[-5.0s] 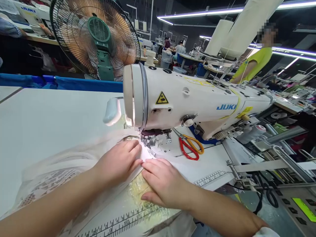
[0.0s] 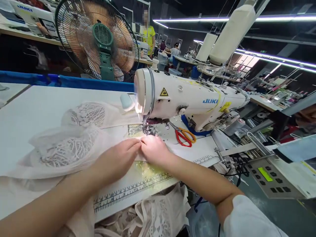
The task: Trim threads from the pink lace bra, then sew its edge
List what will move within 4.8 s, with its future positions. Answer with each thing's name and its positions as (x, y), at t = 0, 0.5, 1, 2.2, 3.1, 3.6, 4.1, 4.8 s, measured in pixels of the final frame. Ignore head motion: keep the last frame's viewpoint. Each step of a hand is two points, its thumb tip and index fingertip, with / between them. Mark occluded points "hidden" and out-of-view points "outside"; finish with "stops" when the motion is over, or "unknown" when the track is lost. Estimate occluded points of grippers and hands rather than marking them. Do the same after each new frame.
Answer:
pale pink lace bra: (67, 150) (75, 142) (81, 135) (87, 130) (124, 133) (143, 135) (115, 163) (89, 150)
left hand: (131, 152)/(138, 147) (143, 145)/(142, 138) (141, 142)/(141, 137) (136, 138)/(141, 136) unknown
right hand: (142, 149)/(140, 150) (155, 164)/(150, 158) (151, 163)/(149, 156) (148, 165)/(147, 160) unknown

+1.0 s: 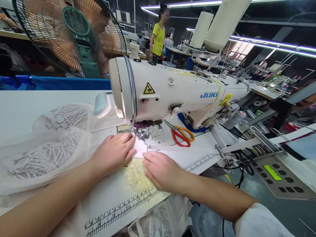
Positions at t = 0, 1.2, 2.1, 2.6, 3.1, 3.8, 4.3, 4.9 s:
pale pink lace bra: (49, 151) (58, 143) (107, 142) (132, 142) (100, 178) (63, 169) (52, 170) (48, 173)
left hand: (133, 148)/(133, 141) (126, 145)/(133, 140) unknown

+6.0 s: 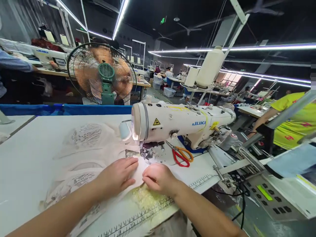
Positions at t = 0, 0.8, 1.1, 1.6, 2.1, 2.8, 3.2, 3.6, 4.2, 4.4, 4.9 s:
pale pink lace bra: (77, 181) (73, 187) (43, 191) (52, 172) (99, 181) (94, 177) (105, 162) (116, 155) (111, 155) stops
left hand: (132, 179)/(139, 166) (134, 174)/(138, 171) (135, 179)/(136, 173) (131, 177)/(138, 169) (139, 169)/(142, 165) (138, 172)/(140, 168) (139, 171)/(142, 162) (141, 173)/(141, 163) stops
right hand: (142, 180)/(145, 183) (142, 180)/(149, 185) (139, 181)/(141, 185) (140, 180)/(142, 183) (140, 181)/(146, 179) (143, 187)/(148, 185) (147, 187)/(150, 183) (147, 193)/(151, 186) (147, 187)/(151, 182) stops

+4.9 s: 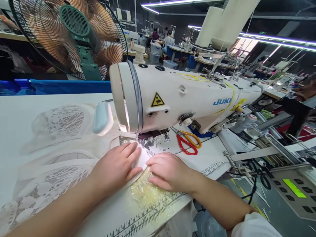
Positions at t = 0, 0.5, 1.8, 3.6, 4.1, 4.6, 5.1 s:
pale pink lace bra: (55, 179) (54, 178) (60, 161) (65, 138) stops
pale pink lace bra: hidden hidden hidden hidden (45, 216) (32, 213) (48, 192)
left hand: (141, 166)/(140, 151) (140, 161)/(138, 147) (116, 175)/(120, 173) unknown

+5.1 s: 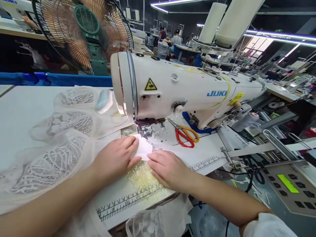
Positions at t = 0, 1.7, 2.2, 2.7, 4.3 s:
pale pink lace bra: (57, 161) (62, 146) (81, 136) (99, 127) (59, 153)
left hand: (140, 156)/(137, 143) (126, 148)/(138, 143) unknown
right hand: (152, 172)/(148, 166) (138, 177)/(139, 170) unknown

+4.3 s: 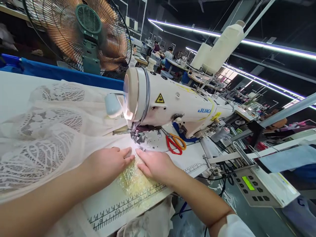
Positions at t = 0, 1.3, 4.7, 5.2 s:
pale pink lace bra: (39, 157) (44, 155) outside (15, 204)
left hand: (119, 161)/(129, 161) (112, 160)/(130, 159) unknown
right hand: (139, 166)/(136, 151) (138, 163)/(136, 151) outside (124, 164)/(119, 166)

